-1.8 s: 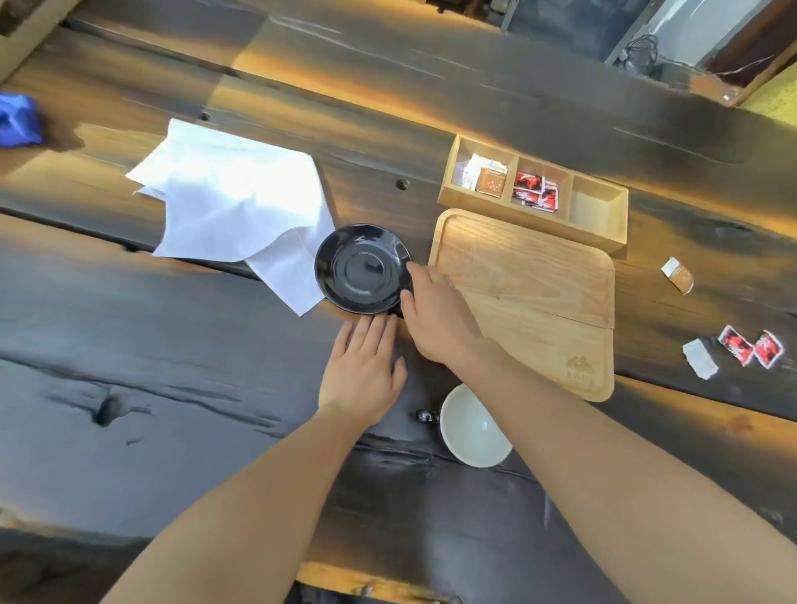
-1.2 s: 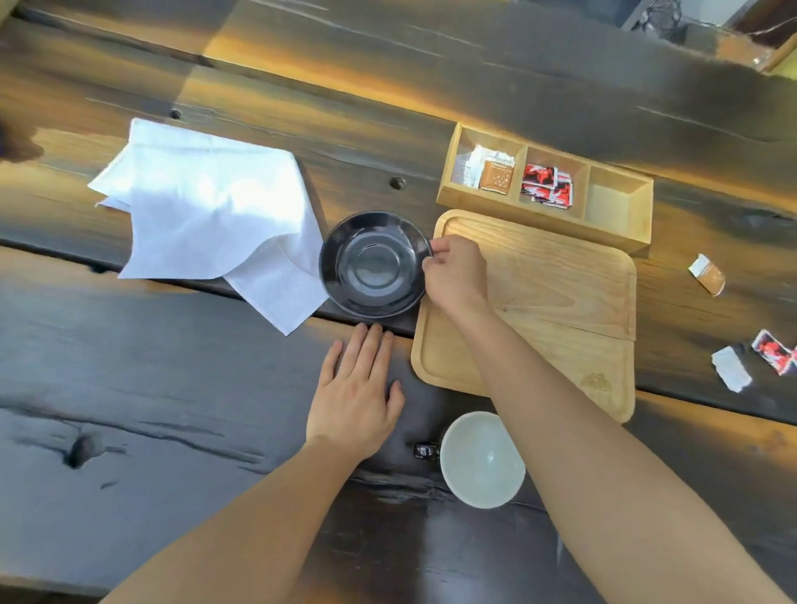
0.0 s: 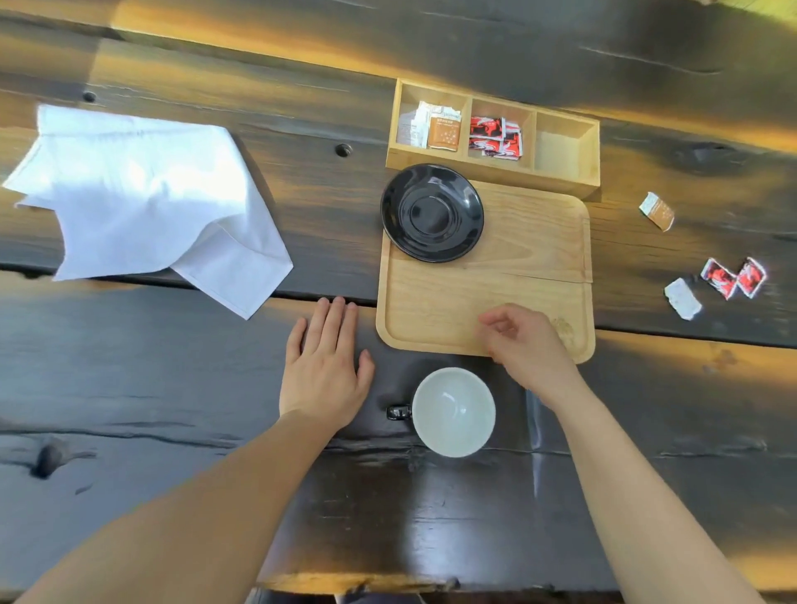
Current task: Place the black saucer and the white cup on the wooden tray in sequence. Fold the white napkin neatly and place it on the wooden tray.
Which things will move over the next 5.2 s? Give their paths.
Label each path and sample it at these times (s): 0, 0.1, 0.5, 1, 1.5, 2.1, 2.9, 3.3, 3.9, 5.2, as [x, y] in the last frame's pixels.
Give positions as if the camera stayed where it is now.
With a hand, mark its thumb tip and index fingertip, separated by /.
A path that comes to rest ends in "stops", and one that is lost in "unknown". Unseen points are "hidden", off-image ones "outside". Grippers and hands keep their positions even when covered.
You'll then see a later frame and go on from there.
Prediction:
white cup with black outside: [452, 411] [452, 411] [449, 397] [452, 198] [439, 197] stops
white cloth napkin: [149, 202] [149, 202] [149, 202] [149, 202] [149, 202] [149, 202] [170, 199] [277, 290] [415, 335] [423, 447]
left hand: [358, 349]/[344, 305] [357, 349]/[342, 305] [358, 349]/[343, 305] [357, 349]/[342, 305] [359, 350]/[343, 307] [312, 355]/[317, 329] [87, 155]/[115, 157] [10, 89]/[38, 106] [34, 19]/[69, 52] [240, 463]/[235, 498]
right hand: [476, 327]/[475, 321] [476, 373]/[473, 362] [486, 403]/[463, 377] [478, 222]/[476, 204] [465, 222]/[463, 204] [317, 274]/[318, 263] [207, 121]/[185, 120] [466, 243]/[437, 224] outside [597, 487]/[593, 504]

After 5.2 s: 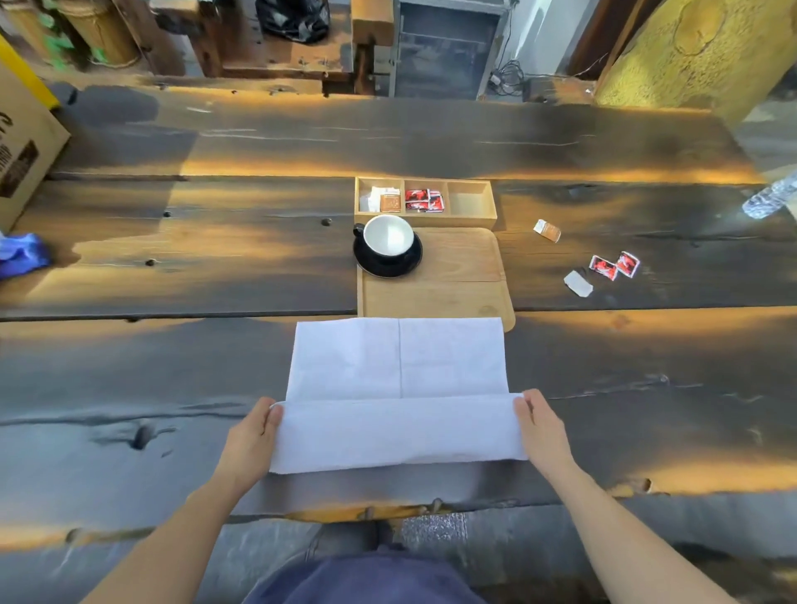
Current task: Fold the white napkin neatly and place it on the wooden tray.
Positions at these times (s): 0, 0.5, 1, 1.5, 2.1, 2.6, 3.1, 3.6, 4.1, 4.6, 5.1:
white cloth napkin: [400, 399] [396, 430] [399, 431] [396, 427] [393, 426] [397, 426] [412, 411] [370, 417] [360, 417] stops
left hand: [275, 407]/[273, 429] [280, 383]/[273, 405] [287, 374]/[280, 394] [285, 382]/[269, 382] [329, 444]/[307, 408] [397, 433]/[382, 395] [382, 422]/[368, 394] [286, 440]/[295, 433] [305, 445]/[299, 428] [311, 425]/[296, 427] [314, 424]/[302, 417]
right hand: [521, 403]/[522, 416] [507, 379]/[508, 396] [506, 373]/[505, 388] [507, 381]/[511, 376] [469, 423]/[487, 390] [490, 406]/[505, 409] [478, 376]/[472, 375] [320, 416]/[316, 413] [351, 425]/[345, 405] [413, 409]/[418, 398] [413, 408]/[415, 403]

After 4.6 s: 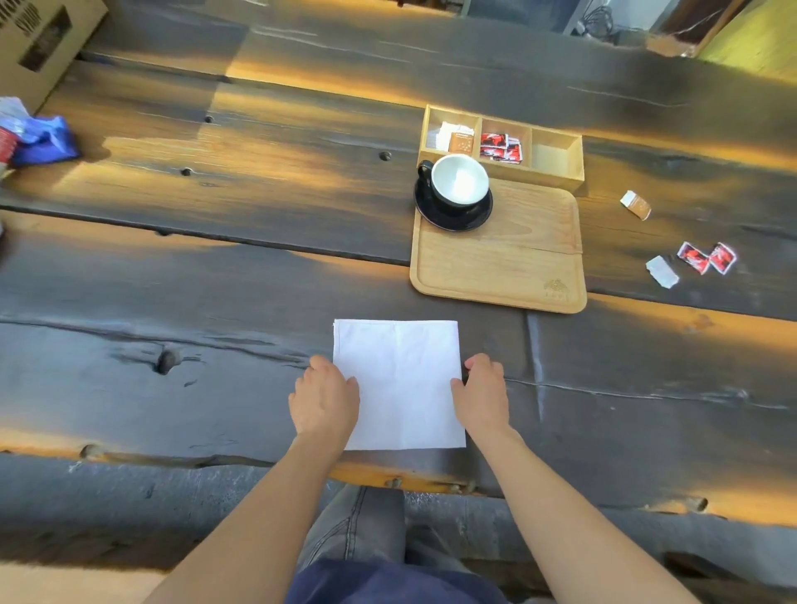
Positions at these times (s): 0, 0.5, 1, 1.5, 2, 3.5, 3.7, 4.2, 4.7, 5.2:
white cloth napkin: [398, 384] [399, 379] [414, 374] [427, 379] [431, 374] [382, 369] [385, 376] [427, 295] [453, 264] [450, 260]
left hand: [347, 378]/[330, 378] [351, 378]/[340, 369] [358, 380]/[361, 363] [378, 351]/[369, 342] [432, 384]/[425, 342] [376, 376]/[358, 346] [370, 382]/[345, 385] [409, 290]/[400, 285] [430, 247]/[422, 240] [435, 247]/[425, 225]
right hand: [458, 379]/[466, 368] [460, 379]/[464, 373] [482, 384]/[474, 369] [493, 360]/[488, 350] [482, 375]/[469, 349] [396, 358]/[389, 337] [376, 342]/[378, 328] [450, 275]/[450, 275] [481, 255]/[475, 258] [484, 255]/[494, 253]

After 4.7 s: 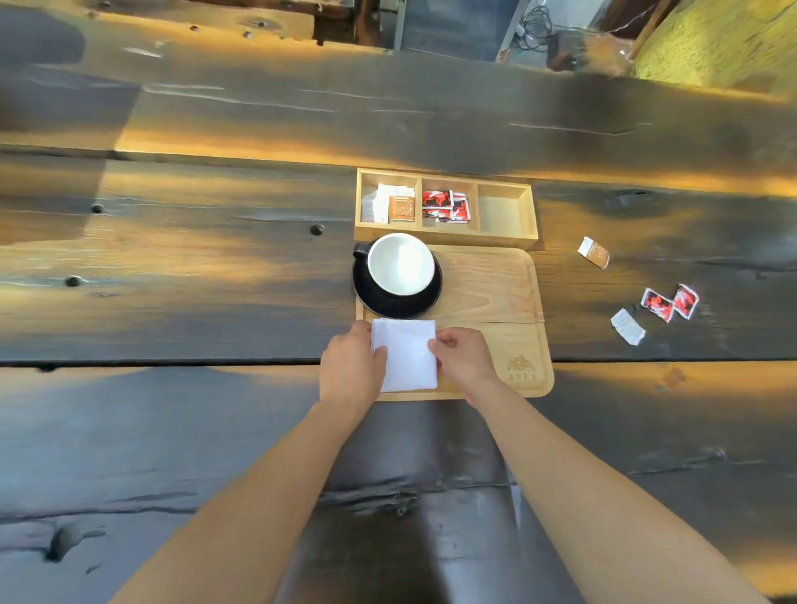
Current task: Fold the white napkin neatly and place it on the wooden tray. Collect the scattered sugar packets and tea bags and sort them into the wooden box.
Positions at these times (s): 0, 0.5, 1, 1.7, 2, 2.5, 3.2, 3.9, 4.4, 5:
brown and white tea bag: [594, 253] [594, 253] [594, 253] [605, 259] [606, 260] [678, 327] [651, 338] [633, 347] [623, 351] [561, 298]
white tea bag: [628, 326] [628, 326] [628, 326] [663, 336] [710, 317] [674, 338] [643, 328] [626, 336] [614, 340] [555, 285]
pair of red sugar packets: [671, 303] [671, 303] [671, 303] [671, 303] [671, 303] [671, 303] [653, 304] [676, 300] [658, 304] [642, 271]
left hand: [376, 346]/[367, 335] [380, 349]/[367, 322] [544, 324]/[543, 309] [594, 255]/[608, 241] [605, 261]/[596, 257] [671, 307]/[682, 313] [648, 334]/[648, 321] [631, 343]/[627, 326] [620, 348]/[616, 329] [558, 296]/[550, 264]
right hand: [435, 344]/[429, 348] [438, 347]/[449, 340] [622, 336]/[615, 334] [666, 335]/[676, 333] [713, 315]/[727, 317] [699, 330]/[690, 329] [685, 300]/[682, 293] [691, 290]/[707, 300] [682, 302]/[691, 305] [654, 266]/[670, 263]

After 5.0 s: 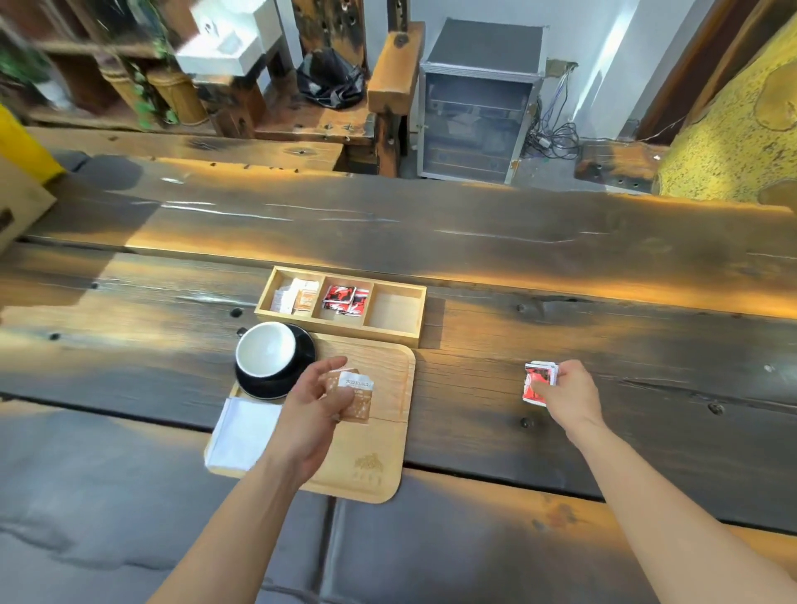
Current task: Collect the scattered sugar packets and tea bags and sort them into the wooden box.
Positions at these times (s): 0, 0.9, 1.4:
brown and white tea bag: [355, 397] [281, 289] [290, 289]
white tea bag: [356, 384] [300, 306] [304, 308]
pair of red sugar packets: [539, 382] [343, 312] [345, 315]
left hand: [352, 395]/[348, 363] [301, 303]/[302, 294] [299, 308]/[312, 288]
right hand: [532, 378]/[549, 377] [344, 318]/[339, 305] [336, 315]/[337, 297]

